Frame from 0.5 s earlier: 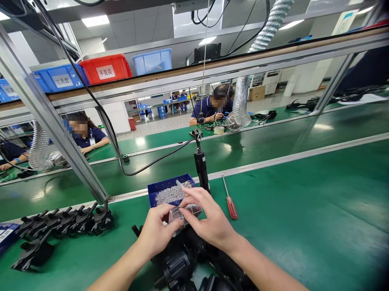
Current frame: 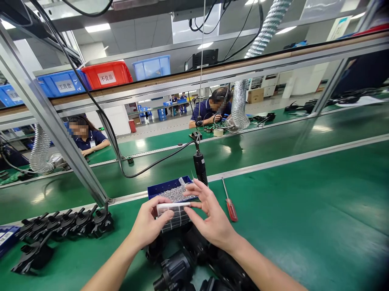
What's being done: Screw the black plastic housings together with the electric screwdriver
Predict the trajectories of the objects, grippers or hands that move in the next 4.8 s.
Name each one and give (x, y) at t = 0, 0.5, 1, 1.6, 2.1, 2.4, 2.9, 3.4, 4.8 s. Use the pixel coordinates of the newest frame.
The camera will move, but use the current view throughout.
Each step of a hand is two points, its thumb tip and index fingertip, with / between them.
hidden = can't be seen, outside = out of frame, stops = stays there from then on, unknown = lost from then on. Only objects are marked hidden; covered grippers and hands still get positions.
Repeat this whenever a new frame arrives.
roll of sticker labels: (173, 215) (175, 217) (175, 217) (175, 219) (175, 215) (178, 216) (173, 207) stops
black plastic housing: (225, 266) (225, 266) (225, 266) (225, 266) (225, 266) (225, 266) (225, 266) (229, 256) (248, 251)
small silver sticker label: hidden hidden hidden hidden hidden hidden hidden (266, 252) (290, 256)
small silver sticker label: hidden hidden hidden hidden hidden hidden hidden (282, 235) (313, 243)
small silver sticker label: hidden hidden hidden hidden hidden hidden hidden (330, 238) (356, 250)
small silver sticker label: hidden hidden hidden hidden hidden hidden hidden (214, 220) (273, 227)
left hand: (196, 207)/(196, 204) (196, 207)/(196, 211) (197, 207)/(197, 212) (198, 207)/(195, 216) (193, 202)/(192, 199) (196, 204)/(195, 203) (185, 207)/(193, 215) (226, 247)/(247, 229) (266, 268)/(319, 240)
right hand: (211, 204)/(215, 179) (210, 207)/(214, 183) (212, 208)/(215, 186) (215, 210)/(213, 195) (212, 205)/(215, 181) (212, 206)/(213, 191) (222, 194)/(234, 174) (318, 268)/(387, 257) (351, 275)/outside

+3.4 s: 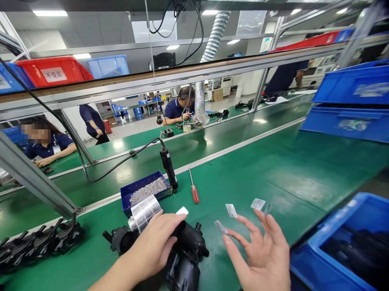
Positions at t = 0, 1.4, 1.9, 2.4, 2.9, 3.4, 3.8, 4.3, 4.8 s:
black plastic housing: (191, 239) (208, 230) (209, 219) (209, 219) stops
small silver sticker label: (221, 227) (239, 225) (216, 223) (209, 224) (209, 225) (207, 225) (214, 224) (221, 231) (210, 226)
small silver sticker label: (231, 210) (252, 211) (221, 198) (216, 201) (217, 202) (218, 203) (219, 203) (220, 202) hidden
small silver sticker label: (258, 205) (274, 209) (238, 190) (232, 190) (230, 190) (233, 190) (237, 196) (233, 195) (232, 190)
small silver sticker label: (268, 208) hidden (247, 187) (240, 188) (239, 186) (242, 188) (245, 189) (248, 191) (243, 187)
small silver sticker label: (182, 212) (229, 206) (207, 193) (209, 195) (211, 196) stops
left hand: (193, 233)/(207, 213) (225, 241)/(255, 208) (226, 231)/(236, 197) (231, 239)/(239, 200) (233, 239)/(240, 202) (236, 238)/(241, 203) (234, 231)/(241, 204) (233, 233)/(240, 202) (237, 235)/(241, 203)
right hand: (252, 228)/(283, 208) (271, 227)/(303, 210) (250, 217)/(274, 194) (241, 218)/(264, 194) (239, 219)/(262, 192) (239, 220)/(259, 194) (244, 220)/(273, 198) (251, 218)/(273, 194) (240, 220)/(265, 192)

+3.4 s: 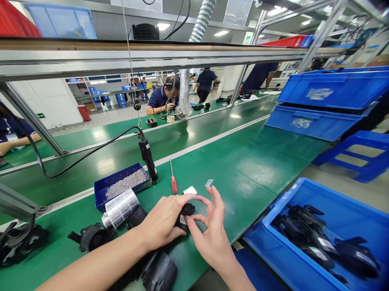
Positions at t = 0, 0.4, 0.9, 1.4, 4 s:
small silver sticker label: (183, 220) (189, 218) (196, 224) (185, 221) hidden
right hand: (214, 212)/(232, 186) (218, 211)/(244, 189) (224, 210)/(244, 185) (214, 212)/(238, 184) unknown

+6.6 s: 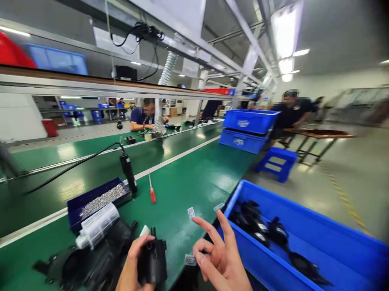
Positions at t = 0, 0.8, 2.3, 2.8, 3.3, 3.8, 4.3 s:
black plastic housing: (121, 235) (121, 235) (121, 235) (144, 265) (164, 253) (146, 273) (146, 272)
black plastic housing: (153, 260) (153, 267) (209, 244) hidden hidden hidden hidden
small silver sticker label: (190, 260) (158, 273) hidden hidden hidden hidden hidden
small silver sticker label: (191, 213) (168, 220) hidden hidden hidden (168, 265) (157, 287)
small silver sticker label: (219, 207) (185, 216) hidden hidden (184, 216) (183, 224) (173, 228)
small silver sticker label: (145, 231) (148, 236) hidden hidden hidden (146, 239) (145, 239)
left hand: (182, 260)/(172, 233) (179, 263)/(171, 233) (178, 268)/(183, 239) (176, 262)/(188, 236) unknown
right hand: (224, 242)/(239, 209) (189, 247)/(202, 216) (203, 246)/(229, 209) unknown

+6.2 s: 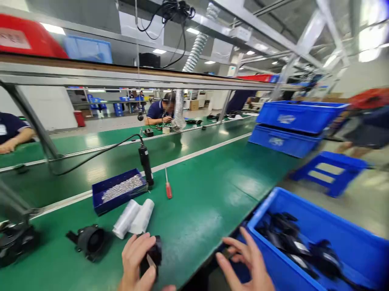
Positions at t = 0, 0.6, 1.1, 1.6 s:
black plastic housing: (150, 255) (158, 258) (153, 266) (153, 260)
small silver sticker label: hidden (147, 224) (144, 230) (141, 239)
left hand: (182, 268)/(174, 258) (191, 276)/(170, 224) (185, 272)/(169, 228) (172, 261)/(164, 241)
right hand: (245, 252)/(264, 227) (190, 263)/(177, 249) unknown

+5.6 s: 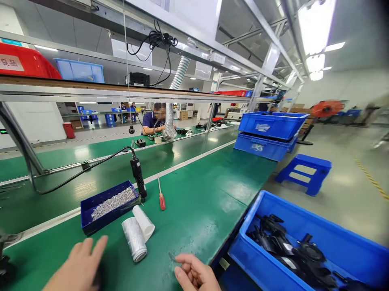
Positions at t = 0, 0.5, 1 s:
left hand: (115, 275)/(129, 237) (172, 290)/(169, 244) (173, 287)/(178, 255)

